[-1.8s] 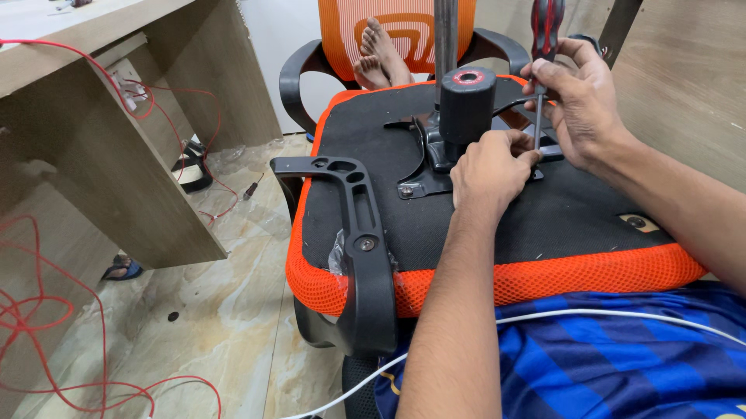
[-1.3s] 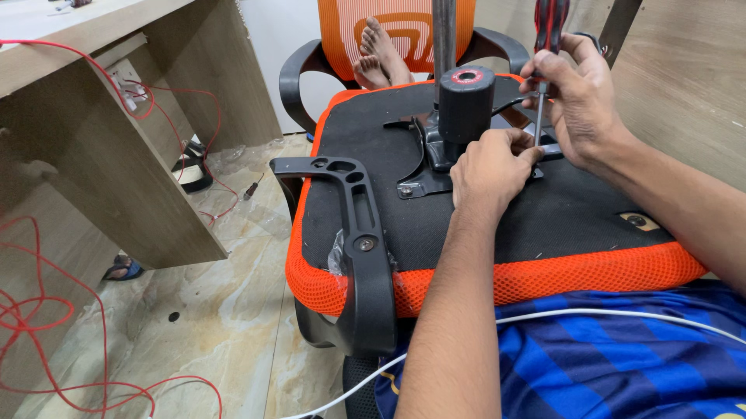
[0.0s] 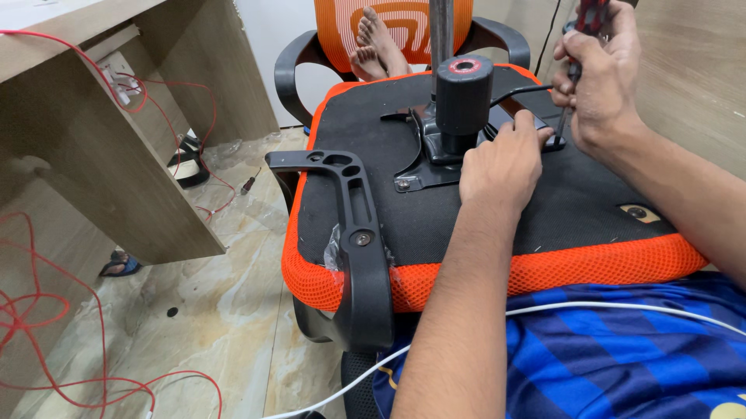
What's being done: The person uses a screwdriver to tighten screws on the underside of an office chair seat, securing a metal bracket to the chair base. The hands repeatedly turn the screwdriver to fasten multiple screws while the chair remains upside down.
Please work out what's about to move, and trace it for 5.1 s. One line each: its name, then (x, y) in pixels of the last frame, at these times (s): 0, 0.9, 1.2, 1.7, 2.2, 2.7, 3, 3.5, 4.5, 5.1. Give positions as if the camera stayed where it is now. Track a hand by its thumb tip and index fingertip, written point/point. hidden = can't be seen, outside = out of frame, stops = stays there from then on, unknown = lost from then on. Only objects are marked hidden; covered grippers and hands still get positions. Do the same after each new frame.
red and black screwdriver: (582, 49) (514, 92) (495, 111) (495, 109) (566, 58) (523, 85) (514, 102) (472, 97) (459, 115) (463, 117)
left hand: (546, 133)/(520, 138) (468, 74)/(473, 84) (421, 80)/(437, 81) (431, 81)/(431, 98) (473, 80)/(454, 87) (531, 90)/(507, 104) (548, 95)/(511, 118) (482, 77)/(476, 98) (466, 76)/(463, 106) (474, 76)/(467, 106)
right hand: (571, 43)/(585, 21) (500, 111)/(490, 106) (481, 144)/(469, 126) (476, 134)/(478, 124) (531, 59)/(518, 59) (508, 101)/(508, 89) (502, 118)/(493, 98) (529, 80)/(507, 83) (531, 153)/(516, 146) (530, 161)/(539, 153)

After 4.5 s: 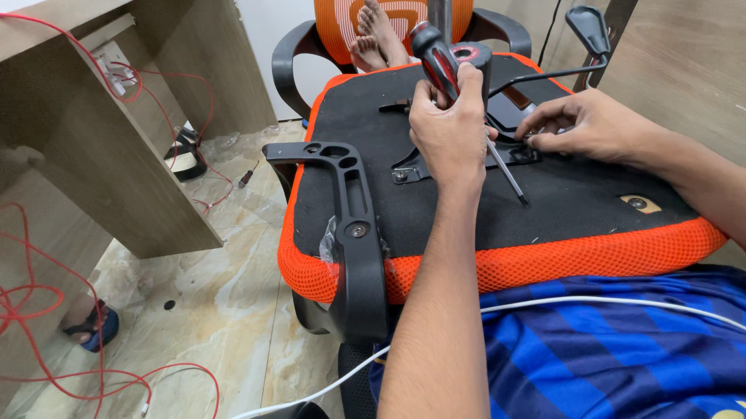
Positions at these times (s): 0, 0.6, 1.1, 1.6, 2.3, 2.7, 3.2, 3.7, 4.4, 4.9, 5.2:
red and black screwdriver: (462, 105) (466, 107) (472, 107) (472, 108) (471, 108) (473, 108) (478, 110) (488, 110) (486, 107) (488, 108) (483, 101)
left hand: (469, 64)/(466, 95) (478, 64)/(470, 96) (482, 69)/(475, 98) (481, 71)/(477, 96) (482, 72)/(477, 96) (478, 73)/(476, 92) (483, 74)/(484, 100) (496, 77)/(489, 109) (493, 76)/(483, 105) (495, 74)/(487, 107) (487, 69)/(474, 89)
right hand: (534, 145)/(519, 138) (532, 154)/(542, 145) (525, 154)/(541, 149) (525, 161)/(525, 132) (531, 152)/(526, 143) (533, 143)/(523, 134) (531, 154)/(524, 149) (522, 157)/(541, 151) (528, 149)/(520, 143) (524, 151)/(527, 147) (533, 148)/(523, 144)

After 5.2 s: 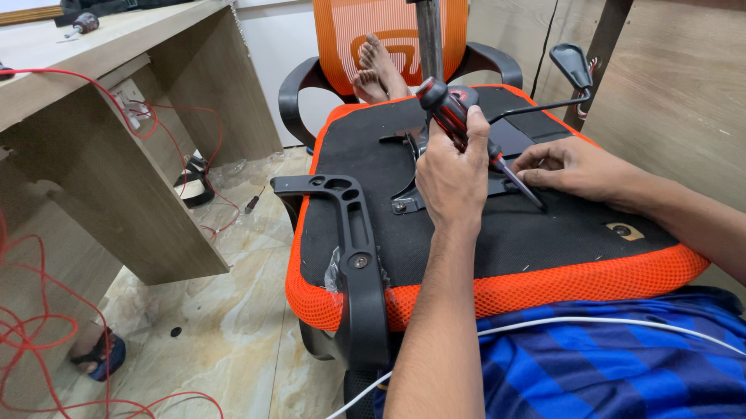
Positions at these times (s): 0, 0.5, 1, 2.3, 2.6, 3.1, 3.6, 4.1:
left hand: (476, 110)/(465, 126) (461, 108)/(453, 124) (463, 111)/(454, 126) (465, 111)/(455, 126) (465, 111)/(453, 125) (464, 112)/(457, 126) (470, 109)/(456, 123) (485, 111)/(472, 131)

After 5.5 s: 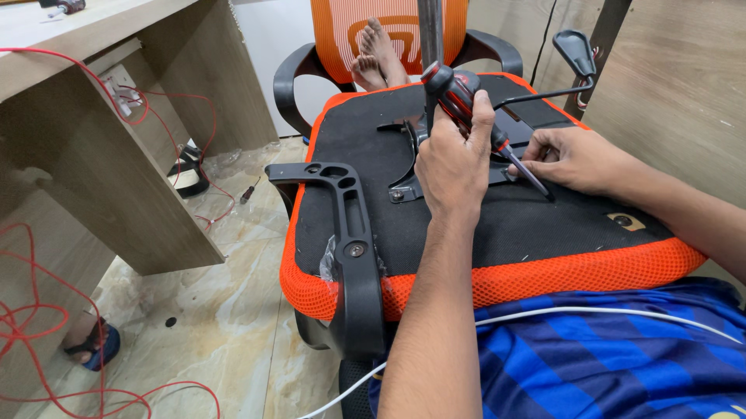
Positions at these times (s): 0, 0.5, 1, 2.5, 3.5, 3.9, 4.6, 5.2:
red and black screwdriver: (480, 123) (480, 125) (481, 123) (542, 82) (546, 61) (546, 62) (545, 62) (538, 67)
left hand: (484, 96)/(469, 113) (484, 97)/(472, 119) (485, 96)/(473, 117) (525, 111)/(505, 125) (511, 138)/(508, 137) (530, 152)/(514, 149) (532, 154)/(521, 158) (531, 154)/(524, 153)
right hand: (520, 166)/(529, 166) (524, 167)/(513, 151) (523, 171)/(515, 162) (554, 94)/(535, 100) (552, 65)/(534, 66) (547, 71)/(536, 68) (543, 77)/(527, 67) (530, 89)/(526, 70)

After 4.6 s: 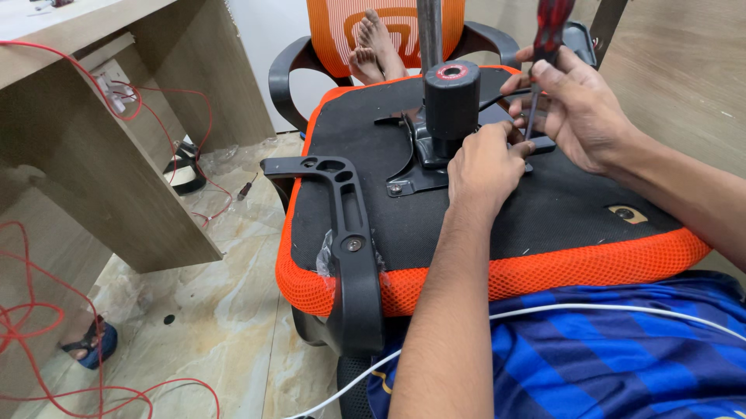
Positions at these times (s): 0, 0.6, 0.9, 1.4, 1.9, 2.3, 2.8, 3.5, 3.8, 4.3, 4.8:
left hand: (531, 147)/(520, 151) (530, 147)/(523, 146) (532, 146)/(525, 150) (530, 149)/(521, 153) (531, 144)/(519, 151) (531, 143)/(512, 136) (535, 139)/(513, 139) (528, 146)/(517, 133) (533, 139)/(514, 132) (528, 138)/(520, 140) (528, 145)/(515, 129)
right hand: (542, 68)/(526, 58) (529, 81)/(524, 61) (542, 73)/(523, 67) (557, 67)/(525, 60) (554, 66)/(530, 62) (527, 75)/(532, 55) (531, 75)/(534, 52) (536, 68)/(524, 59) (536, 75)/(531, 56) (537, 71)/(529, 57) (558, 66)/(533, 58)

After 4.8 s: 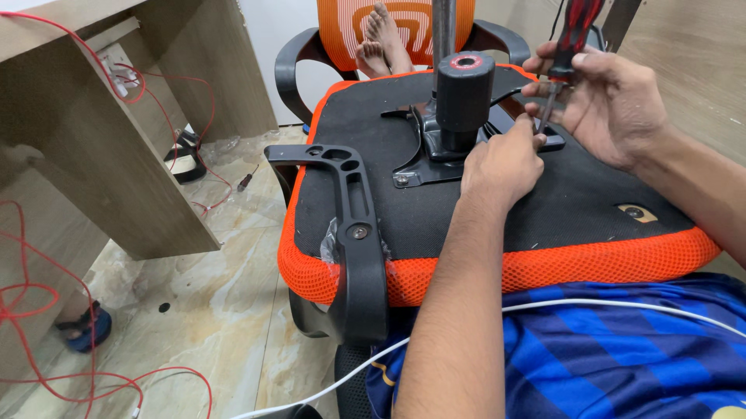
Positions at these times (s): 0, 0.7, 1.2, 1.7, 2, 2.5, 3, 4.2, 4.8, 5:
red and black screwdriver: (563, 61) (563, 56) (569, 58) (557, 60) (568, 59) (586, 64) (574, 65) (558, 60) (568, 59) (568, 58)
left hand: (540, 145)/(528, 129) (540, 154)/(532, 142) (544, 148)/(537, 147) (541, 147)/(536, 142) (545, 144)/(534, 135) (546, 142)/(538, 134) (543, 143)/(542, 155) (536, 142)/(539, 154) (540, 138)/(542, 141) (543, 134)/(538, 134)
right hand: (578, 64)/(551, 56) (569, 68)/(544, 62) (582, 69)/(547, 60) (573, 61)/(545, 58) (560, 63)/(561, 52) (561, 60)/(553, 67) (593, 60)/(554, 42) (567, 60)/(549, 51) (558, 56)/(547, 51) (557, 49)/(549, 47)

